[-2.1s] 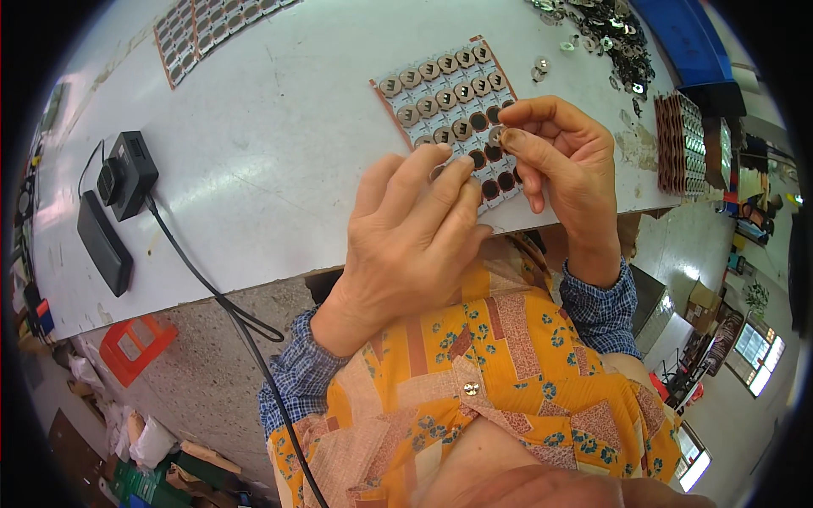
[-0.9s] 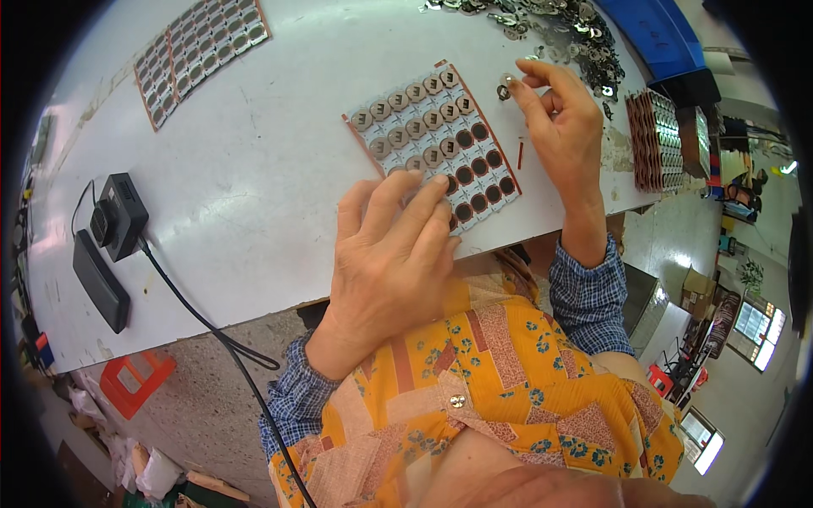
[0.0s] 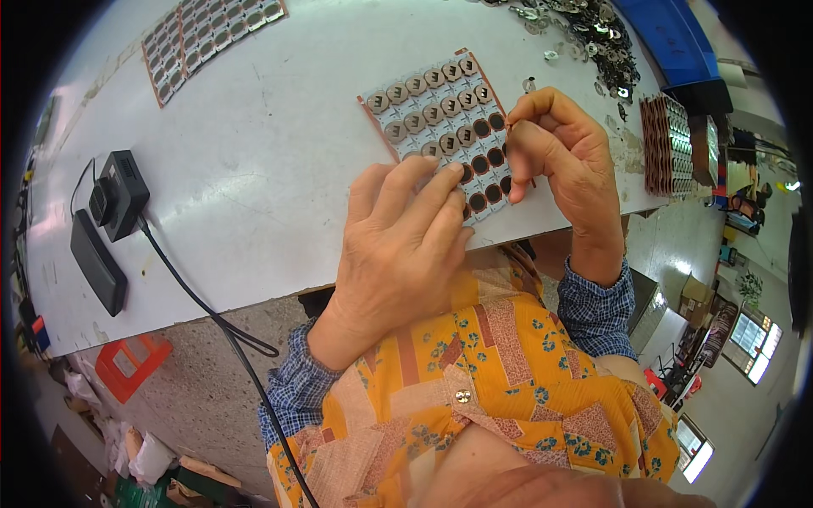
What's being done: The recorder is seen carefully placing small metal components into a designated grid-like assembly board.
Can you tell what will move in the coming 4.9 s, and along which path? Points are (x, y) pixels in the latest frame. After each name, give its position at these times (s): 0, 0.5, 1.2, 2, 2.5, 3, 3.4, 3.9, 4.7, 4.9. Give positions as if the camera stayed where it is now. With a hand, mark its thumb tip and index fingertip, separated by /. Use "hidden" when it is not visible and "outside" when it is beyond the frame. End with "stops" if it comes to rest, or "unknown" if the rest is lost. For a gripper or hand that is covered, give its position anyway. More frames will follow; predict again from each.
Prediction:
small round metal contact: (511, 124) (470, 207) (498, 167) (486, 132) stops
small round metal contact: (530, 84) (530, 84) (530, 84) (530, 84) (530, 84) (538, 109) (529, 151) (490, 224) (500, 128) (498, 127)
left hand: (453, 233)/(457, 197) (445, 215)/(467, 179) (456, 225)/(467, 190) (457, 236)/(462, 181) (456, 233)/(463, 187) (453, 234)/(457, 184) (457, 232)/(461, 186) (460, 246)/(492, 202) (459, 232)/(463, 180) (459, 230)/(463, 179)
right hand: (519, 118)/(506, 117) (478, 200)/(466, 140) (501, 174)/(498, 152) (494, 135)/(490, 126) (531, 116)/(527, 101) (532, 116)/(522, 101) (528, 149)/(518, 146) (490, 227)/(485, 220) (504, 131)/(498, 116) (501, 133)/(496, 124)

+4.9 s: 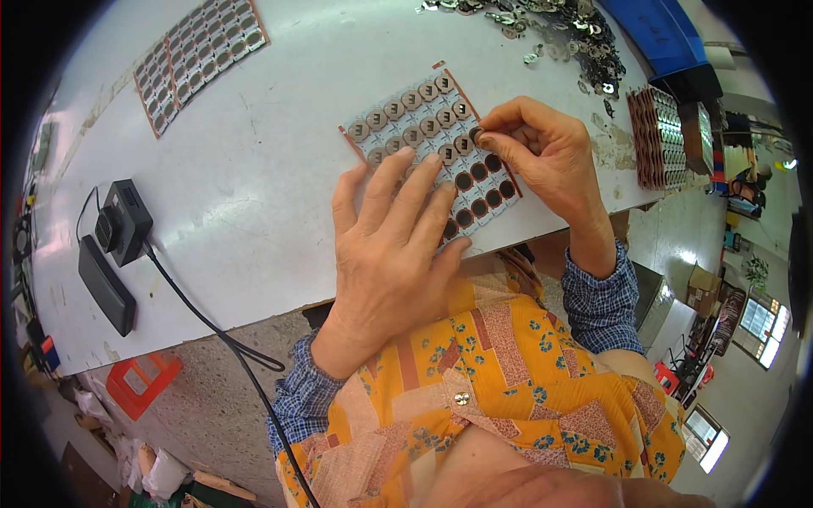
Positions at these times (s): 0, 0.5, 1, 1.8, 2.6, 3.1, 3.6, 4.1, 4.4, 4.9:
grid assembly board with copper edges: (432, 155) (433, 156) (433, 157) (394, 154) stops
small round metal contact: (479, 137) (478, 141) (479, 142) (436, 116) stops
bunch of small metal contacts: hidden hidden hidden (506, 34) (516, 82) (526, 96) stops
small round metal contact: hidden hidden hidden hidden hidden (499, 114) (499, 114) (484, 135) (485, 186) (436, 219)
left hand: (451, 241)/(450, 191) (443, 239)/(447, 190) (445, 241)/(447, 191) (425, 220)/(410, 181) (422, 218)/(406, 177) (427, 222)/(410, 180) (426, 222)/(410, 180) (429, 220)/(411, 179) (428, 224)/(426, 187) (424, 234)/(425, 229)
right hand: (486, 141)/(481, 133) (481, 143)/(477, 137) (481, 148)/(479, 139) (492, 41)/(493, 16) (521, 87)/(505, 57) (540, 90)/(529, 57) (545, 136)/(544, 112) (511, 134)/(501, 124) (503, 180)/(489, 179) (446, 214)/(437, 195)

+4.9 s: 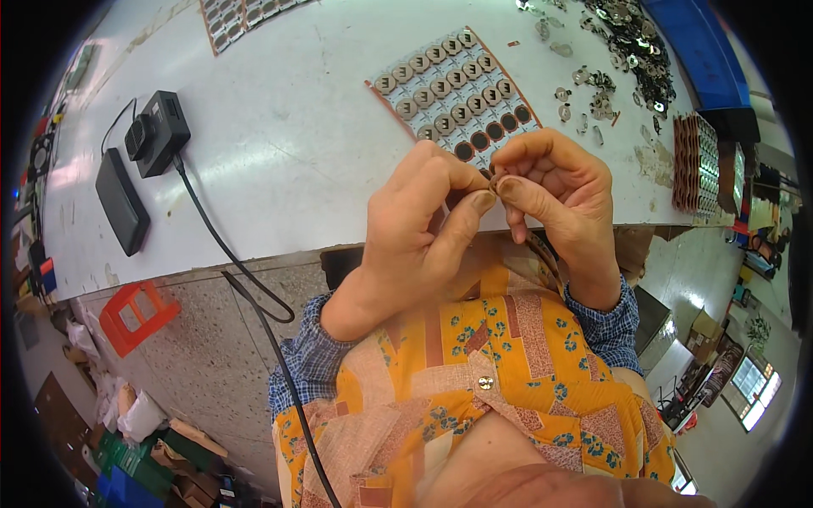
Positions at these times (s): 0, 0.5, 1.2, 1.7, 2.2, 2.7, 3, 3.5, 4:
small round metal contact: (493, 182) (474, 153) (454, 164) stops
small round metal contact: hidden hidden hidden hidden hidden (564, 112) (559, 129) (481, 150) (471, 151)
left hand: (476, 196)/(480, 189) (432, 149)/(445, 104) (428, 145)/(447, 104) (418, 146)/(440, 107) (417, 146)/(441, 106) unknown
right hand: (503, 179)/(496, 160) (482, 156)/(478, 136) (472, 163)/(466, 154) (482, 163)/(466, 147) (465, 178)/(450, 160) (576, 124)/(572, 107) (572, 130)/(559, 118) (495, 154)/(482, 136) (490, 151)/(478, 142)

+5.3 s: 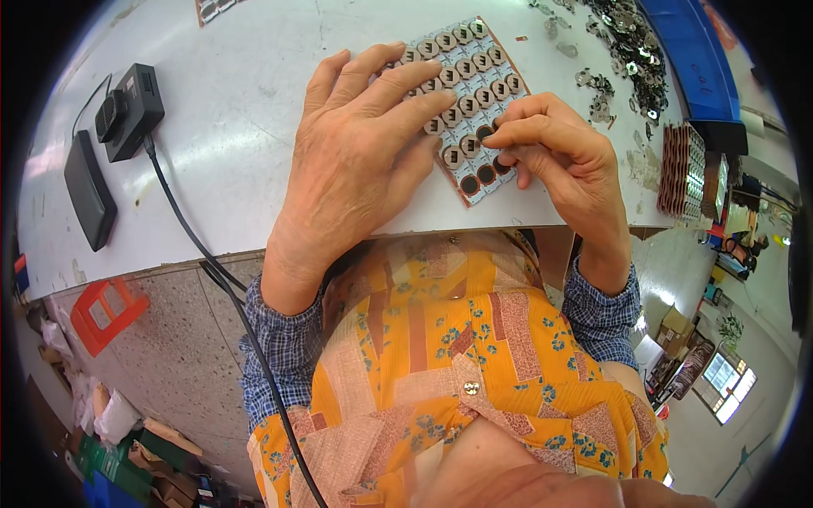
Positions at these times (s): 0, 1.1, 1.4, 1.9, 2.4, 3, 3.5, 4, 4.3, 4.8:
small round metal contact: (504, 155) (483, 139) (490, 136) (485, 137) (484, 143) (486, 131) stops
small round metal contact: hidden hidden hidden hidden hidden (561, 50) (528, 132) (518, 130) stops
left hand: (414, 133)/(445, 95) (417, 134)/(449, 95) (415, 135)/(447, 97) (413, 137)/(445, 99) (414, 138)/(446, 100) (409, 139)/(441, 100) (408, 137)/(440, 98) (441, 162)/(447, 98) (447, 169)/(447, 97) unknown
right hand: (514, 137)/(488, 126) (497, 132)/(488, 122) (501, 139)/(499, 123) (499, 144)/(499, 137) (493, 149)/(495, 144) (572, 60)/(571, 48) (529, 136)/(515, 119) (521, 130)/(521, 107) (517, 129)/(516, 109) (527, 129)/(517, 111)

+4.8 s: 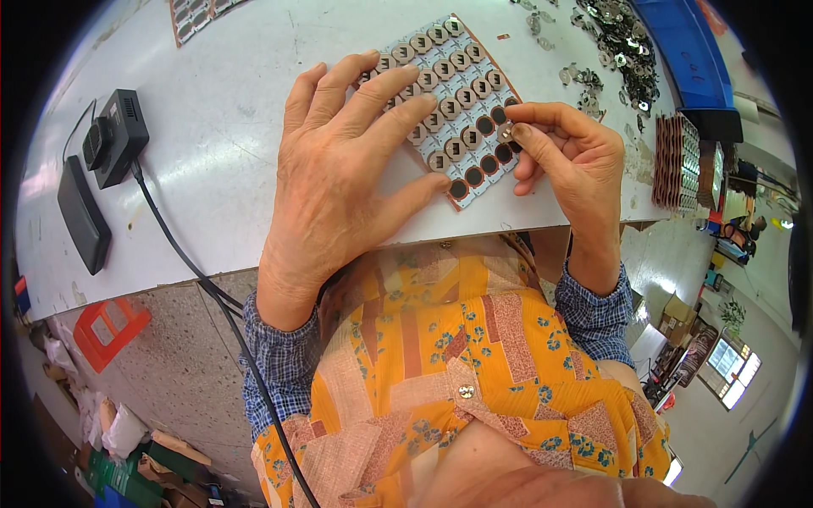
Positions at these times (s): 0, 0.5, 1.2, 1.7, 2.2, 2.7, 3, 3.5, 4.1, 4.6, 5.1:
small round metal contact: (506, 132) (506, 149) (490, 123) (489, 126) (484, 124) (491, 119) stops
small round metal contact: hidden hidden hidden hidden hidden (588, 124) (563, 137) (529, 119) (513, 117) (508, 116) (506, 114)
right hand: (514, 129)/(503, 111) (525, 146)/(514, 130) (496, 129)/(492, 112) (498, 131)/(494, 115) (491, 135)/(480, 121) (586, 135)/(586, 119) (551, 149)/(555, 137) (525, 129)/(524, 113) (512, 121)/(503, 103) (514, 123)/(506, 110) (506, 127)/(495, 111)

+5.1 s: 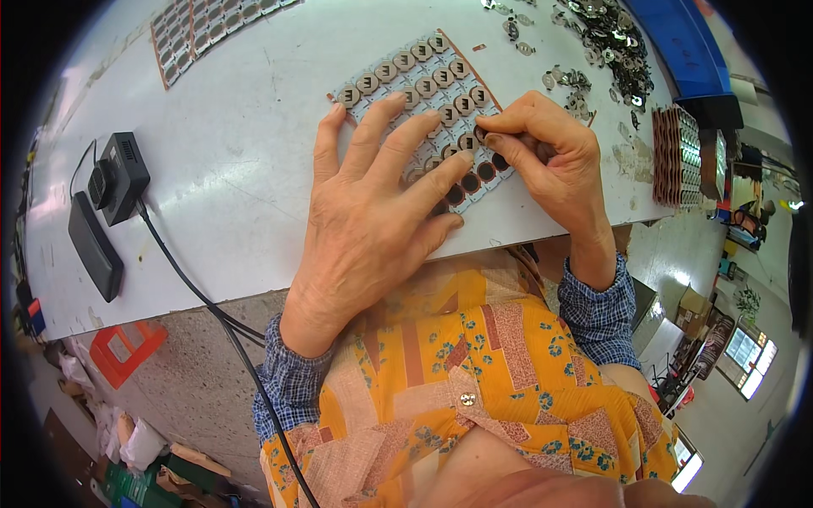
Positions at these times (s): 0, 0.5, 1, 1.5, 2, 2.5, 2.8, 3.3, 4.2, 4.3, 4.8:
small round metal contact: hidden (571, 140) (554, 149) (503, 122) (499, 124) (488, 107) stops
small round metal contact: hidden hidden hidden hidden hidden (547, 81) (519, 81) (533, 135) (534, 161) (548, 164) (466, 231)
right hand: (493, 139)/(479, 124) (581, 143)/(579, 126) (554, 150)/(544, 134) (505, 117)/(497, 104) (510, 125)/(502, 113) (544, 53)/(541, 35) (524, 78)/(522, 66) (537, 143)/(543, 132) (538, 166)/(536, 154) (546, 167)/(544, 153) (468, 234)/(467, 157)

